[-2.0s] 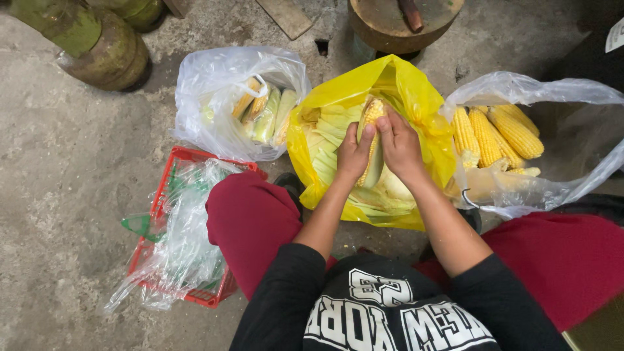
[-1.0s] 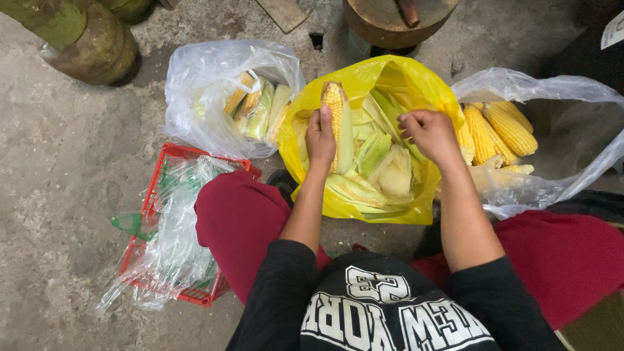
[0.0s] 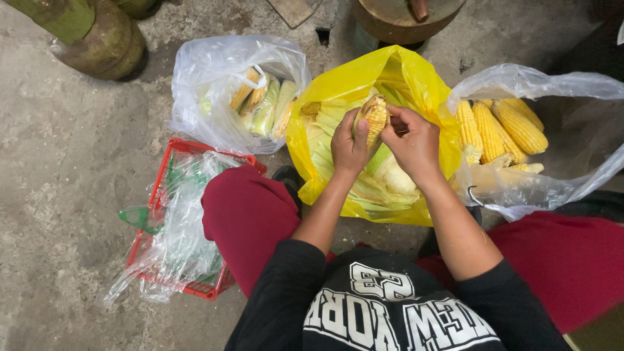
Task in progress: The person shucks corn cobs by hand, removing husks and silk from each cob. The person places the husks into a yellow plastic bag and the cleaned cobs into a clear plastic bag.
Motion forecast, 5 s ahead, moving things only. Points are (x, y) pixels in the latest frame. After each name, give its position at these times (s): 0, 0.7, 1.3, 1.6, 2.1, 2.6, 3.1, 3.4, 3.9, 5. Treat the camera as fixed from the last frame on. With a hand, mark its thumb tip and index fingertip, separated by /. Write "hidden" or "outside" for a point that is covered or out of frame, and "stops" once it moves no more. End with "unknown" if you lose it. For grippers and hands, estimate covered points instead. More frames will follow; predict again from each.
yellow corn cob: (372, 125) (377, 139) (381, 133) (383, 136) (376, 152) (380, 161) (407, 131) (409, 130) (371, 120) (335, 75)
pale green corn husk: (375, 152) (386, 160) (378, 163) (377, 166) (381, 178) (384, 187) (395, 158) (413, 158) hidden (363, 126)
left hand: (366, 121)/(362, 109) (363, 115)/(375, 117) (374, 115)/(375, 116) (380, 122)/(376, 121) (370, 116)/(385, 119) (380, 125)/(394, 131) (375, 121)/(382, 129) (373, 138)/(406, 132) (388, 116)/(361, 94) (349, 57)/(324, 18)
right hand: (383, 123)/(386, 107) (400, 116)/(398, 110) (401, 106)/(399, 105) (403, 104)/(398, 111) (399, 112)/(381, 111) (408, 112)/(390, 100) (452, 94)/(438, 93) (476, 89)/(458, 109) (397, 122)/(402, 142) (354, 167)/(371, 140)

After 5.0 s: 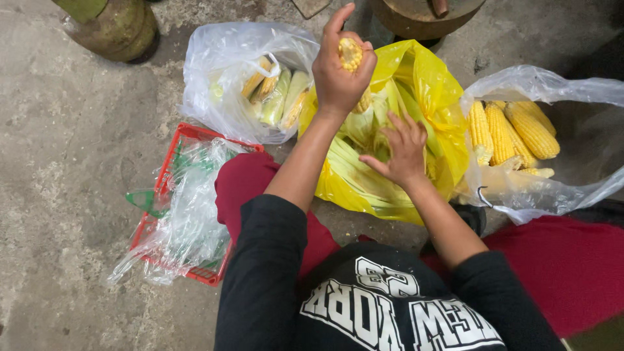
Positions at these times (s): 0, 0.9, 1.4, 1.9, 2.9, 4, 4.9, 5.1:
yellow corn cob: (353, 64) (430, 145) (360, 94) (359, 86) (351, 103) (382, 118) (385, 141) (386, 125)
pale green corn husk: (378, 117) (404, 148) (413, 159) (406, 160) (391, 170) (410, 178) stops
left hand: (368, 47)/(346, 6) (460, 141)/(457, 130) (337, 26)/(338, 37) (343, 27)/(343, 36) (342, 33)/(344, 44) (357, 71)/(368, 67) (365, 73)/(369, 51) (355, 74)/(364, 66)
right hand: (364, 161)/(384, 134) (385, 128)/(392, 110) (374, 142)/(381, 129) (367, 142)/(376, 125) (373, 156)/(369, 147) (379, 161)/(398, 120) (408, 165)/(380, 164) (393, 172)/(392, 147)

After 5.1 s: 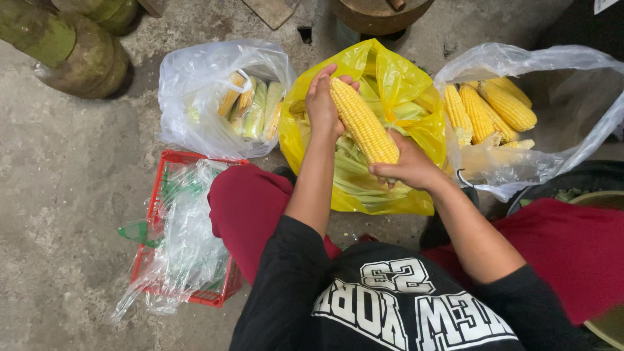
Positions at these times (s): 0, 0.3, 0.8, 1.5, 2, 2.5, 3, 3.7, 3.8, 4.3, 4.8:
yellow corn cob: (364, 122) (382, 101) (357, 112) (291, 105) (361, 107) (412, 86) (417, 85) (419, 84) (421, 84) (417, 84) (502, 80)
left hand: (325, 77)/(333, 68) (377, 99)/(364, 94) (319, 79)/(340, 69) (233, 90)/(252, 67) (328, 89)/(350, 88) (369, 107)/(362, 91) (367, 129)/(349, 120) (406, 134)/(399, 134) (405, 132)/(400, 132) (413, 127)/(413, 118) (296, 60)/(275, 47)
right hand: (376, 168)/(373, 143) (374, 152)/(403, 113) (379, 130)/(383, 106) (383, 129)/(377, 115) (355, 154)/(382, 97) (412, 137)/(410, 92) (440, 120)/(415, 89) (446, 116)/(416, 88) (443, 116)/(417, 88) (412, 125)/(421, 82) (513, 123)/(528, 74)

